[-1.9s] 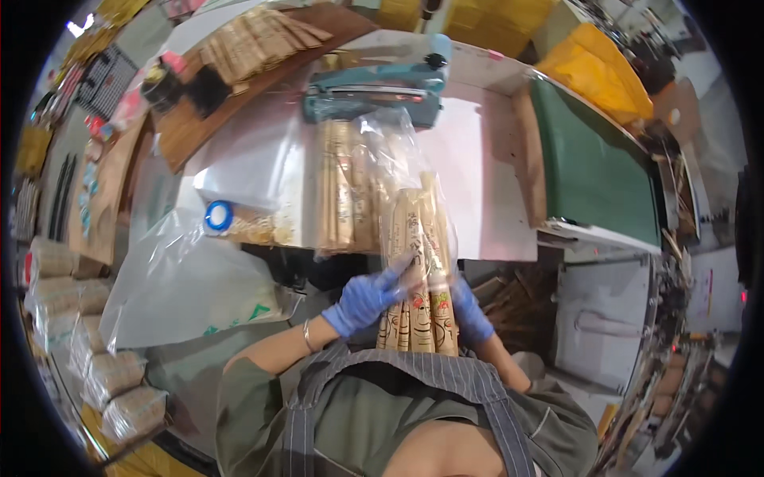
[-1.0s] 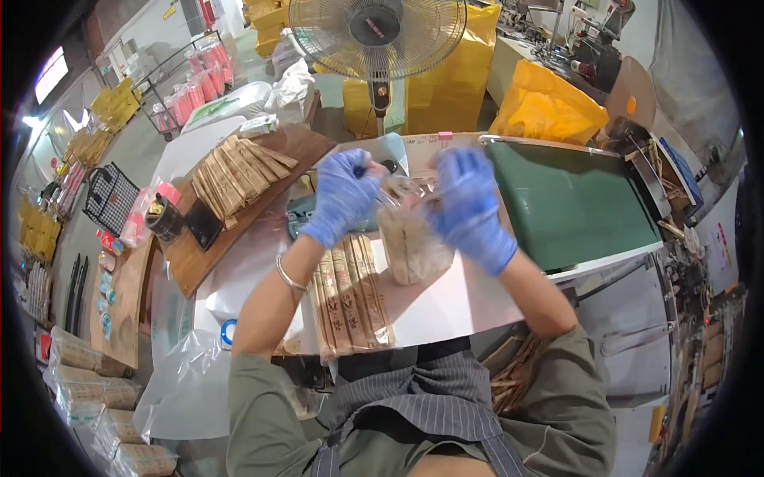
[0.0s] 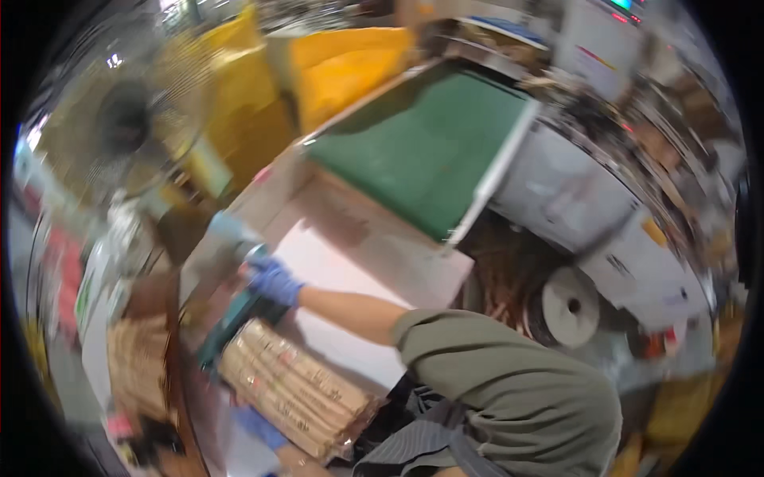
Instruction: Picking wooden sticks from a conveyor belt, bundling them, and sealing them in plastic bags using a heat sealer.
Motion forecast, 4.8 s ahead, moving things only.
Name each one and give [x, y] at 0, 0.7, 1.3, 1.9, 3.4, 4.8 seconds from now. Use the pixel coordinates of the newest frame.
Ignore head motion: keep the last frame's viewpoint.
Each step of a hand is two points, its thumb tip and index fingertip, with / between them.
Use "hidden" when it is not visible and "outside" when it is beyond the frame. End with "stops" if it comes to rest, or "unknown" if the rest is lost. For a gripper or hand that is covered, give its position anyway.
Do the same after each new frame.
clear bag of wrapped chopsticks: [298, 388] [356, 407] hidden outside outside hidden
left hand: [246, 388]/[240, 376] [355, 407]/[339, 381] unknown
right hand: [250, 263]/[248, 265] [392, 411]/[384, 383] unknown

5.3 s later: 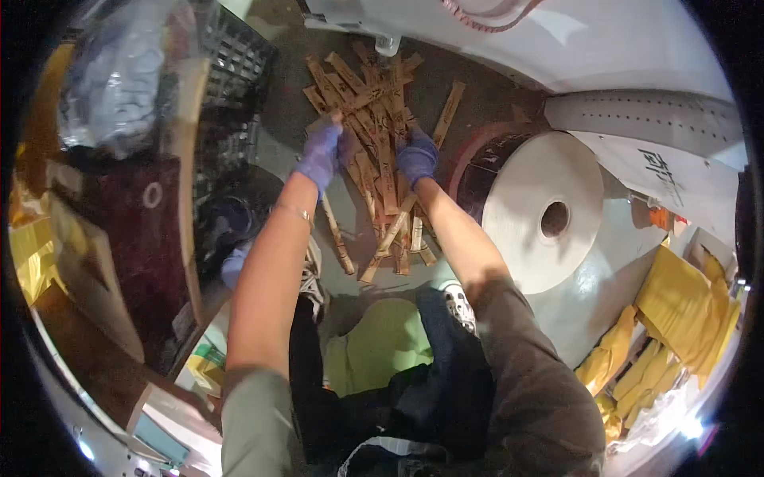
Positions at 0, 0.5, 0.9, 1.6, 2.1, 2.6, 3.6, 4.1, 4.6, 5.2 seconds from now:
bunch of brown paper chopstick sleeves: [352, 105] [342, 152] [312, 194] [347, 225] [331, 188] [321, 185] [300, 173] [339, 217] [288, 170] [350, 194]
bundle of paper-sleeved chopsticks: [388, 155] [388, 155] [388, 155] [388, 155] [388, 155] [388, 155] [409, 201] [390, 223] [423, 228] [399, 173]
left hand: [339, 122]/[345, 124] [334, 118]/[330, 109] [316, 157]/[310, 150] [359, 214]/[352, 211] [334, 167]/[321, 164] [324, 162]/[325, 162] [315, 147]/[312, 159] [332, 152]/[355, 161] [294, 139]/[293, 148] [357, 168]/[357, 170]
right hand: [402, 144]/[412, 133] [424, 161]/[426, 160] [405, 200]/[423, 179] [402, 163]/[413, 148] [358, 177]/[367, 160] [342, 176]/[352, 174] [398, 201]/[411, 185] [408, 245]/[415, 222] [423, 258]/[427, 243] [400, 180]/[412, 166]

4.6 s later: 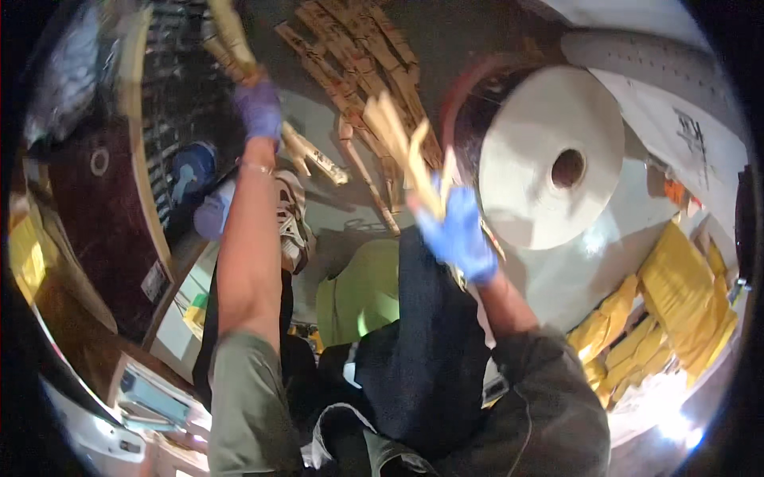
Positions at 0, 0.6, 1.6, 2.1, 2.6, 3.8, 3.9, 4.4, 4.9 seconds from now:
bunch of brown paper chopstick sleeves: [265, 101] [337, 124] [346, 113] hidden hidden [188, 391] [191, 381] [184, 381] [185, 378]
bundle of paper-sleeved chopsticks: [418, 161] [396, 100] [416, 229] outside hidden outside outside [181, 458] outside
left hand: [268, 68]/[268, 78] [343, 94]/[344, 97] [337, 83]/[384, 82] unknown
right hand: [412, 196]/[417, 180] [396, 107]/[410, 92] [414, 219]/[395, 192] outside/[407, 458] outside outside [144, 457]/[142, 449] [144, 424]/[141, 415] [128, 470]/[127, 460]

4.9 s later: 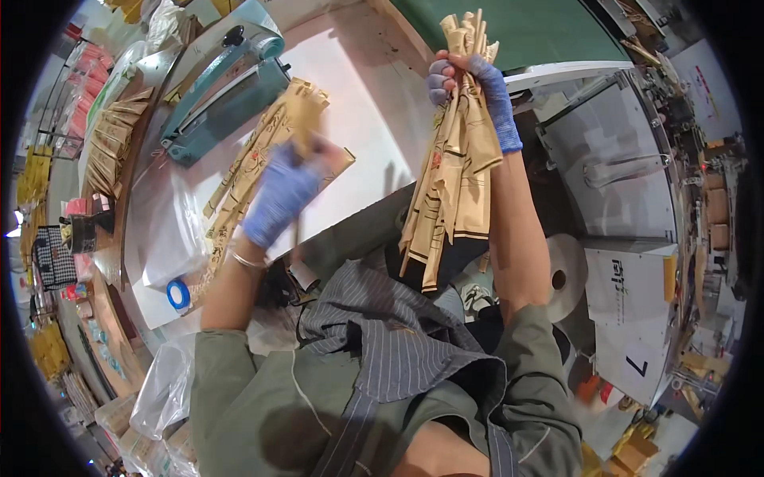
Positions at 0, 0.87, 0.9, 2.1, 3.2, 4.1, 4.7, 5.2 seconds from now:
bundle of paper-sleeved chopsticks: [456, 155] [433, 136] [437, 131] [457, 74] [432, 122] stops
small bunch of creased chopstick sleeves: hidden hidden hidden hidden [516, 200] [497, 210] [544, 220] [552, 224]
left hand: [331, 150]/[327, 152] [387, 159]/[396, 165] [384, 162]/[395, 169] [253, 231]/[247, 227] [453, 139]/[434, 107] [528, 205]/[525, 192] [545, 191]/[544, 196] [543, 205]/[547, 216]
right hand: [460, 56]/[447, 59] [433, 58]/[409, 52] [441, 51]/[417, 47] [492, 3]/[489, 7] [506, 230]/[513, 230] [492, 203]/[493, 205] [528, 241]/[515, 232] [537, 251]/[522, 244]

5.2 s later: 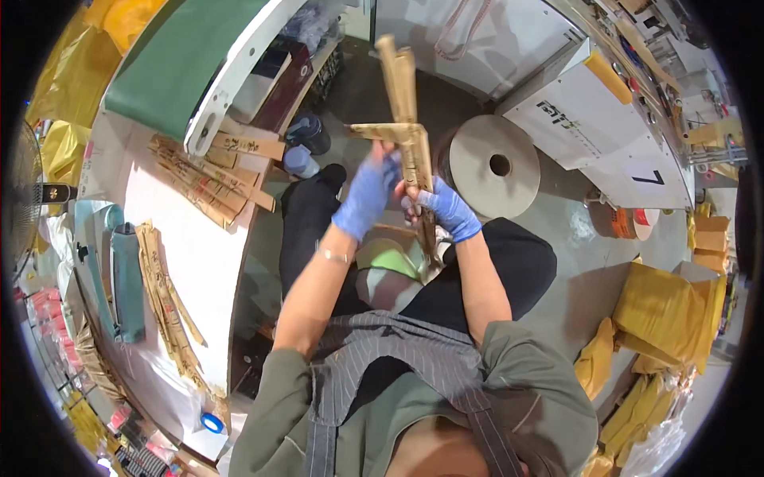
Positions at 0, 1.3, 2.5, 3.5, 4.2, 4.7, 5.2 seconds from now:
bunch of brown paper chopstick sleeves: [167, 304] [167, 304] [167, 304] [167, 304] [167, 304] [168, 310] [169, 341]
small bunch of creased chopstick sleeves: [408, 149] [342, 163] [262, 148] [54, 312] [95, 354] [188, 347] hidden
left hand: [378, 142]/[400, 144] [380, 134]/[387, 136] [153, 202]/[206, 191] [56, 361]/[57, 356] [104, 339]/[112, 346] [185, 304]/[163, 314] [198, 268]/[166, 252]
right hand: [408, 193]/[396, 193] [405, 275]/[405, 276] [390, 290]/[391, 274] [171, 306]/[173, 300] [207, 294]/[202, 278] [192, 183]/[205, 140] [201, 193]/[202, 173]

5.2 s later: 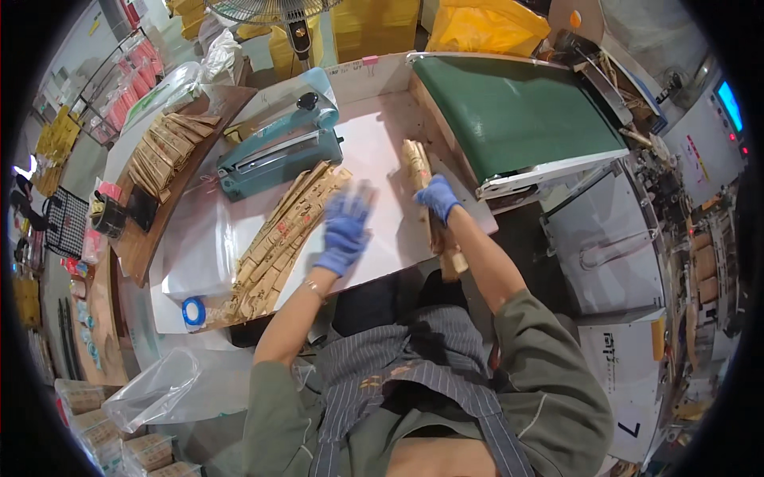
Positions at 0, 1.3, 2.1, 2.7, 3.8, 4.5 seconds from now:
bundle of paper-sleeved chopsticks: [432, 205] [462, 88] [501, 102] [454, 107] [493, 108] [420, 279]
bunch of bare wooden chopsticks: hidden hidden [452, 172] [356, 191] [416, 162] [376, 251]
left hand: [366, 231]/[366, 196] [480, 118]/[464, 90] [458, 184]/[454, 174] [390, 220]/[380, 207] [412, 193]/[405, 186] [388, 269]/[390, 271]
right hand: [414, 196]/[422, 186] [450, 74]/[456, 53] [509, 60]/[506, 54] [434, 104]/[437, 91] [497, 69]/[497, 68] [420, 286]/[423, 271]

